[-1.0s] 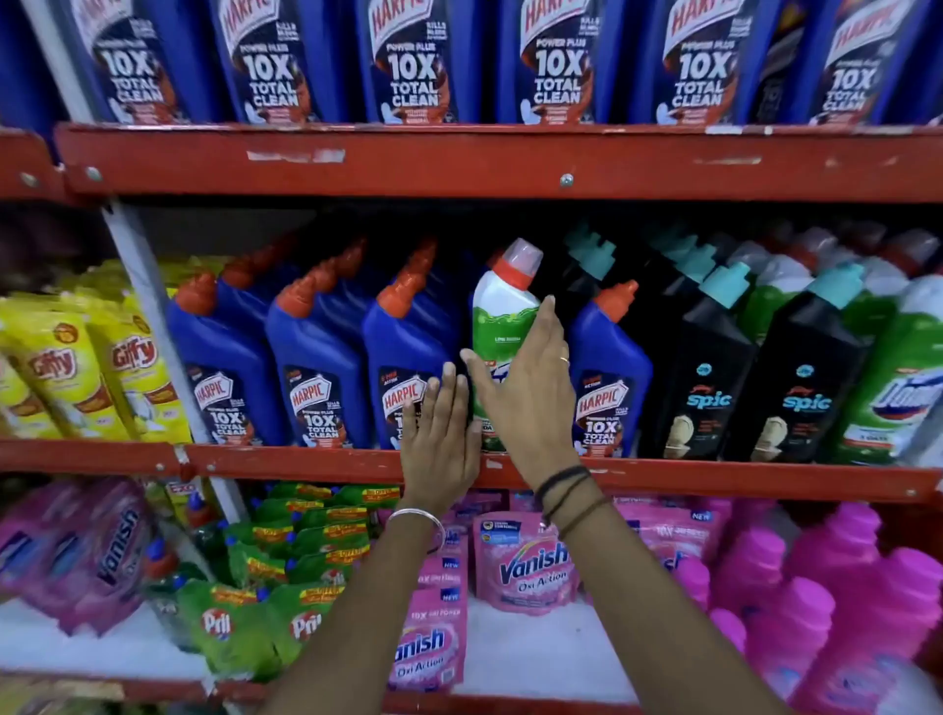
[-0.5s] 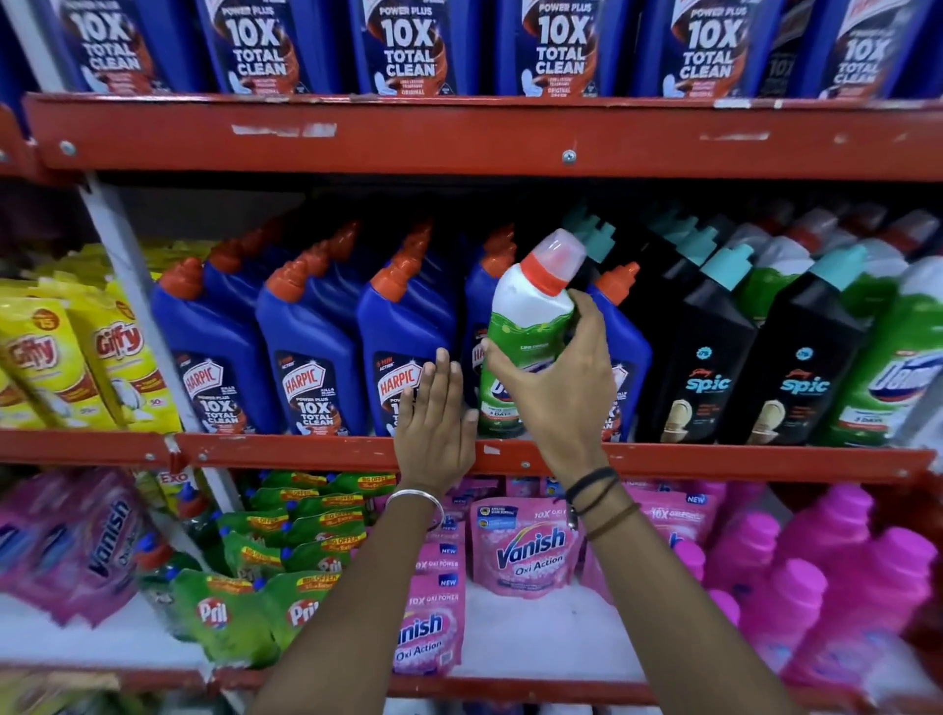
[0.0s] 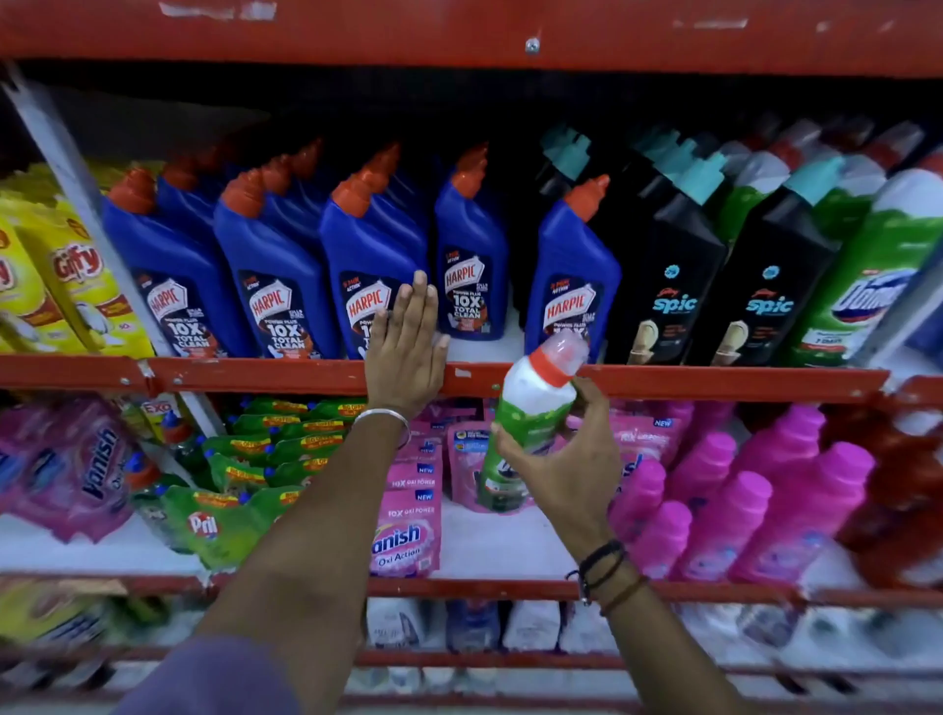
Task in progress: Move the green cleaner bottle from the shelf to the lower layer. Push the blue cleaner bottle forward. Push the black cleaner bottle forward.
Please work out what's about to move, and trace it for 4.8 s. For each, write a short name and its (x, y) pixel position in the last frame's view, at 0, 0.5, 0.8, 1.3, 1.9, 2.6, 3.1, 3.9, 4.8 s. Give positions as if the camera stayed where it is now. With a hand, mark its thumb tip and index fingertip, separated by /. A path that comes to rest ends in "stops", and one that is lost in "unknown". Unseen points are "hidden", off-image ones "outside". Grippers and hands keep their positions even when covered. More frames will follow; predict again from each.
green Domex cleaner bottle: (530, 420) (527, 495) (526, 501) stops
blue Harpic cleaner bottle: (573, 280) (573, 280) (573, 280) (567, 267) (516, 258) (472, 273) (480, 278) stops
black Spic cleaner bottle: (766, 273) (766, 273) (766, 273) (766, 273) (766, 273) (766, 273) (760, 273) (617, 255) (568, 271)
right hand: (493, 426)/(565, 378) (500, 497)/(550, 467) (493, 503)/(551, 466) (524, 285)/(617, 246) (488, 224)/(544, 202) (451, 242)/(506, 211) (748, 223)/(831, 205) (578, 212)/(665, 173) (548, 270)/(618, 237)

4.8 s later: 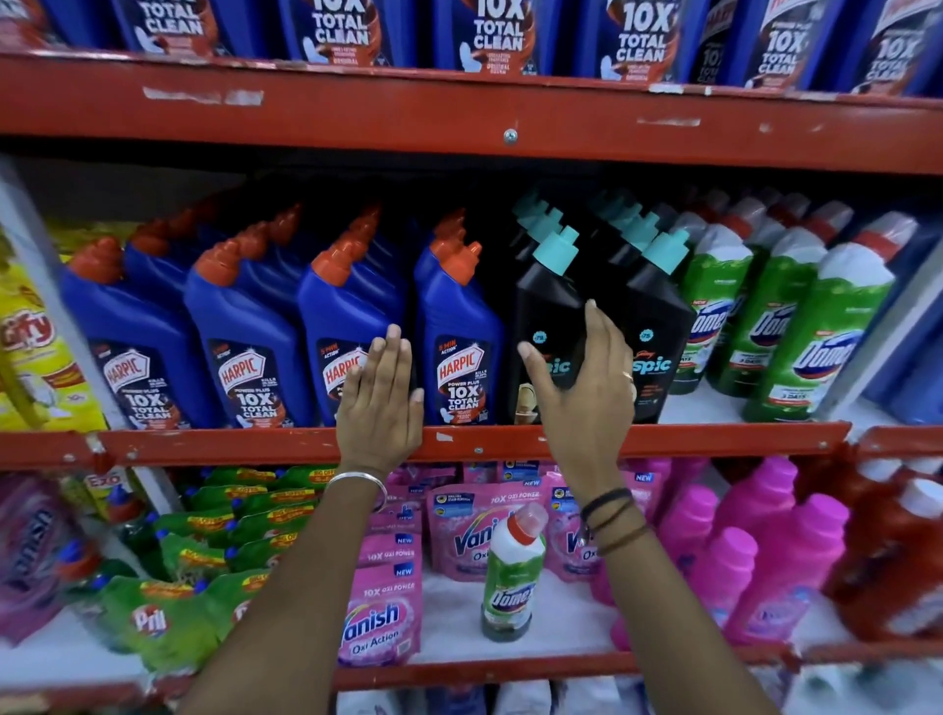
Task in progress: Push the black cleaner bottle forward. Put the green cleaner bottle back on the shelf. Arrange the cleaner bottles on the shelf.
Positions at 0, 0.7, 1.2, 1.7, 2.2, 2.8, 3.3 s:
green Domex cleaner bottle: (513, 575) (514, 565) (598, 508) (775, 313) (738, 324) stops
left hand: (413, 383)/(396, 332) (408, 378)/(386, 335) (410, 382)/(391, 334) (412, 383)/(396, 332) (412, 383)/(395, 333) (420, 339)/(397, 297) (467, 272)/(448, 256)
right hand: (531, 338)/(595, 305) (478, 580)/(535, 553) (559, 520)/(616, 489) (732, 313)/(824, 292) (705, 317)/(786, 300) (684, 326)/(732, 311) (507, 294)/(558, 277)

